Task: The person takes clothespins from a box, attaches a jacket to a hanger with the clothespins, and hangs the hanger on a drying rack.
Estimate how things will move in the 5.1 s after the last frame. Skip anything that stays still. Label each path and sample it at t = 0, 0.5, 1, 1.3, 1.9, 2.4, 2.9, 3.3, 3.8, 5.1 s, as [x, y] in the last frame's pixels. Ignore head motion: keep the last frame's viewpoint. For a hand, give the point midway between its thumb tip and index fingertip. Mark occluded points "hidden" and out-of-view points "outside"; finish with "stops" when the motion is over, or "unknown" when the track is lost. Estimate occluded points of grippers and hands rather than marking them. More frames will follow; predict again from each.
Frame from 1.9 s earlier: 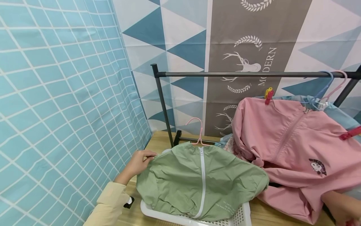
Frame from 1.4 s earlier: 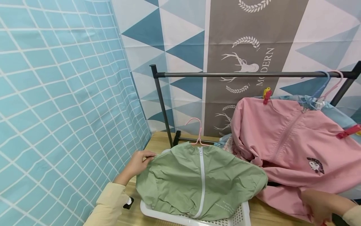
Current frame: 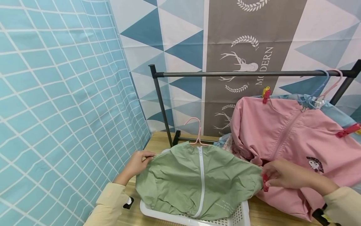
pink plastic hanger: [199, 139] [198, 139] [199, 139] [199, 139] [200, 139] [201, 138] [202, 130] [202, 129] [201, 138] [202, 137]
red clothespin: [265, 182] [251, 171] [237, 164] [230, 161] [213, 157] [202, 153] [188, 147] [175, 145] [167, 148] [167, 146]
right hand: [262, 184] [248, 173] [235, 165] [228, 163] [211, 158] [200, 153] [186, 147] [171, 144] [160, 147] [171, 148]

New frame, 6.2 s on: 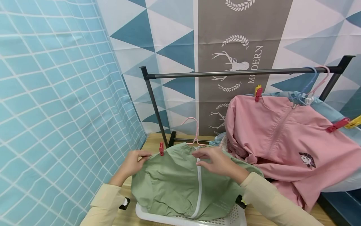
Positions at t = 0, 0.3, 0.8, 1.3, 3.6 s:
right hand: [191, 161] [198, 161] [219, 160] [249, 163] unknown

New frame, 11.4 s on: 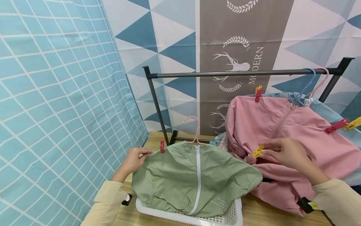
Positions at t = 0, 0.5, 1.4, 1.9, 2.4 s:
yellow clothespin: [258, 151] [243, 154] [234, 155] [235, 155] [237, 151]
right hand: [259, 151] [244, 151] [233, 153] [234, 165] [237, 159]

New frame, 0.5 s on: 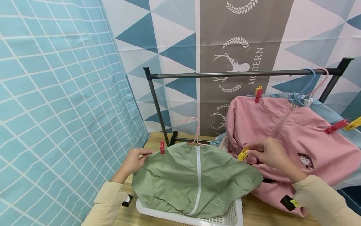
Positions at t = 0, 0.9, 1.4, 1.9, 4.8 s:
green zip jacket: [196, 180] [196, 180] [196, 180] [196, 178] [261, 115]
pink plastic hanger: [196, 139] [196, 139] [196, 140] [194, 137] [305, 50]
red clothespin: [162, 147] [162, 147] [162, 147] [158, 146] [241, 43]
yellow clothespin: [243, 154] [234, 156] [235, 156] [237, 151] [346, 99]
right hand: [244, 151] [233, 154] [235, 166] [237, 159] [336, 105]

